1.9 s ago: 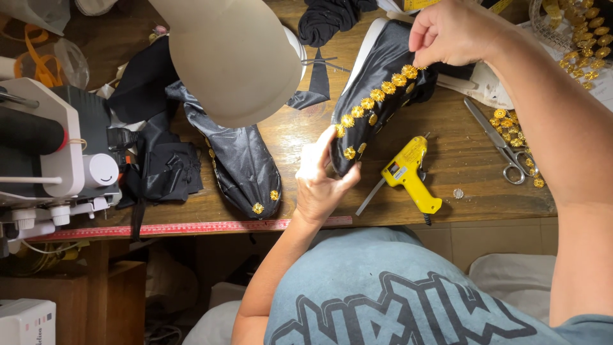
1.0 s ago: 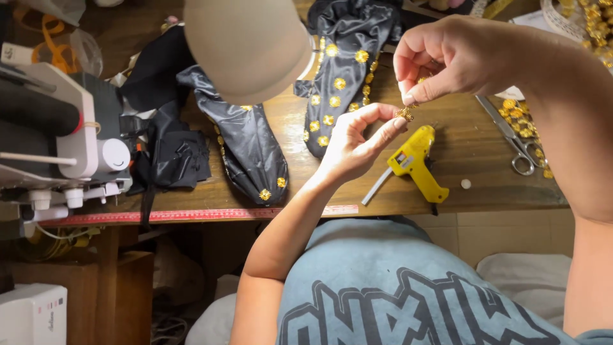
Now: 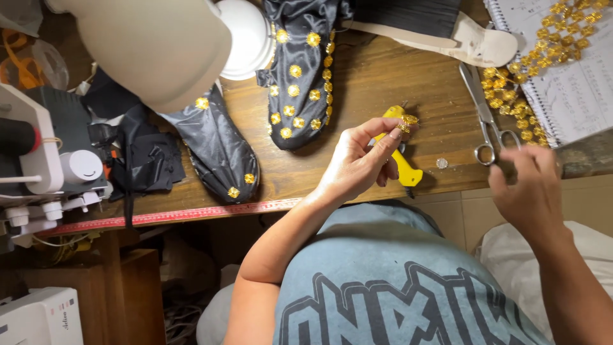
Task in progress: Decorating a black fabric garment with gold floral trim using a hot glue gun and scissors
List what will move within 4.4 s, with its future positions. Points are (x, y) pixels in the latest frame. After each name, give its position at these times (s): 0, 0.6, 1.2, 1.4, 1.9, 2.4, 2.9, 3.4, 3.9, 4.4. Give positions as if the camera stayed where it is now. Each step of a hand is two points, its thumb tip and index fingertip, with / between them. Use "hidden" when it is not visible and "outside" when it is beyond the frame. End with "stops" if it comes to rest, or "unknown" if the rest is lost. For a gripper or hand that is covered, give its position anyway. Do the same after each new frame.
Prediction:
short strip of gold floral trim: (406, 125) (462, 130) (459, 139) (456, 141) (455, 145) (469, 146) (447, 165) (337, 230) (330, 259) (309, 230)
metal scissors: (486, 117) (492, 156) (498, 188) (493, 187) (494, 185) (495, 152) (485, 121) stops
left hand: (400, 132)/(411, 128) (454, 136)/(458, 133) (455, 141)/(461, 130) (453, 145)/(460, 128) (454, 149)/(460, 135) (468, 146)/(468, 144) (447, 161)/(444, 160) (339, 214)/(349, 211) (263, 221)/(261, 215) (153, 160)/(161, 159)
right hand: (494, 169)/(501, 150) (488, 191)/(512, 176) (517, 225)/(488, 214) (506, 220)/(486, 213) (511, 219)/(490, 213) (486, 186)/(499, 168) (459, 198)/(458, 171) (340, 216)/(346, 212) (332, 235)/(327, 236) (307, 229)/(308, 210)

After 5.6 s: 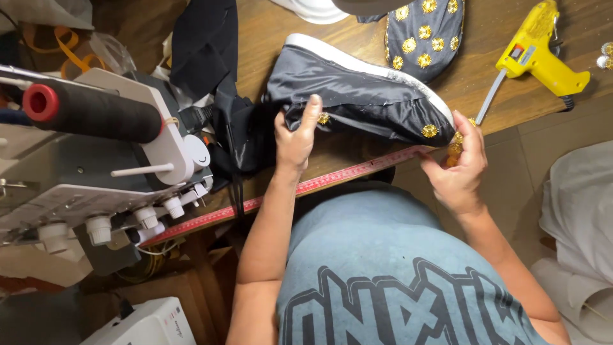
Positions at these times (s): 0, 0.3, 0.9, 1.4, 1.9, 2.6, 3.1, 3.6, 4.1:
black satin-covered shoe with few gold flowers: (356, 98) (354, 98) (354, 90) (352, 100) (351, 98) (360, 91) (347, 89) stops
short strip of gold floral trim: (457, 144) (497, 147) (520, 103) hidden hidden hidden (456, 139) (452, 142) (447, 135)
yellow hot glue gun: (534, 50) (534, 50) (534, 50) (526, 53) (540, 65) (508, 171) (490, 137) (485, 132) (479, 133)
left hand: (318, 100)/(310, 101) (290, 114)/(294, 124) (290, 109)/(288, 111) (306, 104)/(304, 92) (288, 107)/(294, 104) (296, 114)/(295, 98) (290, 118)/(278, 110) (282, 115)/(273, 111) (283, 115)/(275, 112)
right hand: (418, 149)/(458, 112) (493, 128)/(497, 108) (517, 115)/(501, 109) (551, 102)/(571, 67) (538, 96)/(564, 93) (464, 187)/(473, 152) (462, 146)/(458, 158) (457, 143)/(459, 150) (450, 146)/(453, 145)

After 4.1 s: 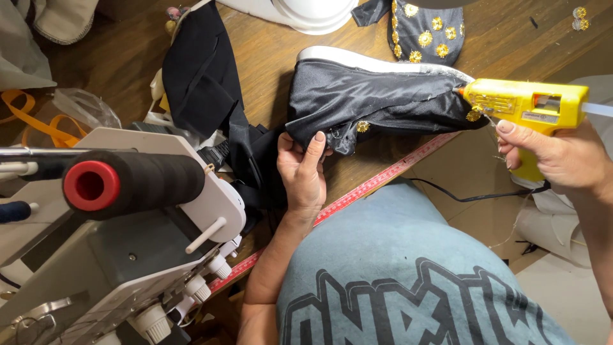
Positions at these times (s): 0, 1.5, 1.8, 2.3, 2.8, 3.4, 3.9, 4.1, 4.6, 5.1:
short strip of gold floral trim: (490, 119) hidden hidden (413, 171) (414, 182) (407, 161) (429, 184) (434, 161) (450, 134) (455, 113)
yellow hot glue gun: (527, 109) (453, 135) (425, 154) (325, 172) (359, 205) (346, 185) (354, 191) (356, 173) (367, 148) (375, 126)
left hand: (318, 136)/(306, 135) (322, 137)/(311, 134) (338, 167)/(299, 152) (389, 209)/(380, 191) (423, 199)/(399, 199) (403, 172)/(397, 160) (414, 182)/(418, 173) (413, 167)/(412, 163) (427, 142)/(421, 137) (429, 127)/(420, 123)
right hand: (500, 128)/(498, 127) (428, 155)/(438, 153) (399, 167)/(416, 159) (393, 227)/(409, 165) (436, 171)/(449, 147) (457, 163)/(476, 150) (436, 192)/(435, 183) (453, 163)/(454, 148) (481, 137)/(484, 117) (495, 98)/(494, 99)

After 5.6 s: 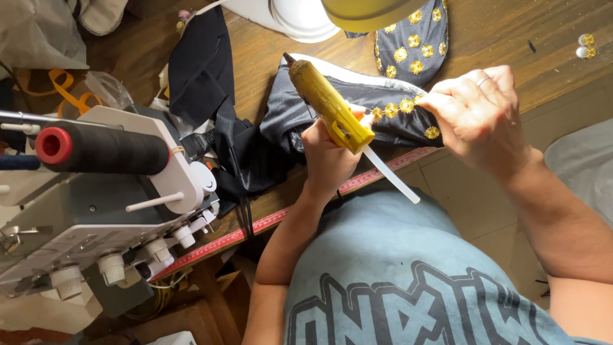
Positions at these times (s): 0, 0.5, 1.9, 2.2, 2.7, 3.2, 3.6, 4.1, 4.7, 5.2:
short strip of gold floral trim: (391, 110) (386, 109) (388, 113) (387, 110) (386, 111) (374, 112) stops
yellow hot glue gun: (330, 107) (333, 104) (345, 113) (340, 106) (338, 105) (301, 126) (392, 173) (419, 169) (372, 154) (360, 149)
left hand: (371, 127)/(359, 116) (371, 125)/(358, 113) (345, 138)/(335, 139) (345, 135)/(334, 139) (348, 133)/(337, 135) (349, 141)/(332, 139) (364, 199)/(360, 178) (287, 130)/(264, 123) (277, 115)/(288, 114) (292, 109)/(283, 110)
right hand: (422, 96)/(430, 101) (438, 111)/(416, 95) (388, 140)/(399, 108) (388, 139)/(398, 104) (380, 136)/(389, 115) (366, 168)/(370, 168) (358, 196)/(367, 182) (388, 184)/(399, 167) (356, 164)/(351, 163) (343, 156)/(343, 164)

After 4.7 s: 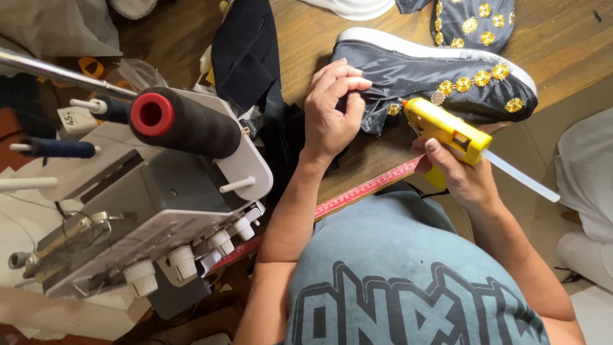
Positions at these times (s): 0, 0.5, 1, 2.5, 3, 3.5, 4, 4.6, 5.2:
yellow hot glue gun: (446, 132) (431, 125) (431, 126) (455, 133) (451, 130) (456, 133) (449, 132) (528, 123) (592, 70)
left hand: (353, 91)/(367, 89) (370, 84)/(359, 86) (369, 83)/(359, 85) (372, 83)/(361, 81) (371, 84)/(360, 82) (370, 84)/(360, 82) (370, 86)/(359, 83) (415, 137)/(396, 132) (441, 125)/(432, 127)
right hand: (430, 144)/(418, 144) (416, 135)/(412, 145) (416, 135)/(408, 147) (435, 136)/(421, 156) (431, 134)/(416, 154) (434, 136)/(422, 145) (428, 135)/(413, 153) (490, 143)/(485, 142) (553, 100)/(541, 93)

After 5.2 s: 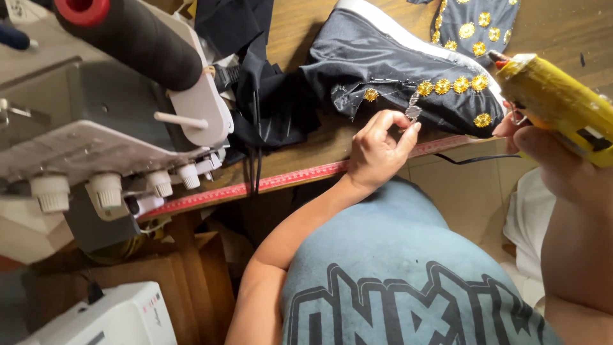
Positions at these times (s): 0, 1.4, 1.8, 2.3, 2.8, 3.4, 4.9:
short strip of gold floral trim: (427, 87) (429, 89) (428, 89) (428, 89) (429, 89) (426, 88) (399, 81)
yellow hot glue gun: (560, 105) (568, 100) (566, 100) (570, 133) (578, 46) (571, 55) (571, 55)
left hand: (414, 127)/(405, 127) (389, 99)/(385, 85) (390, 91)/(384, 90) (391, 81)/(382, 97) (393, 83)/(381, 95) (392, 83)/(379, 92) (368, 83)/(361, 90)
right hand: (520, 128)/(512, 120) (525, 120)/(517, 118) (525, 121)/(519, 127) (590, 99)/(576, 99) (557, 62)/(601, 40) (420, 130)/(427, 94) (405, 106)/(403, 95)

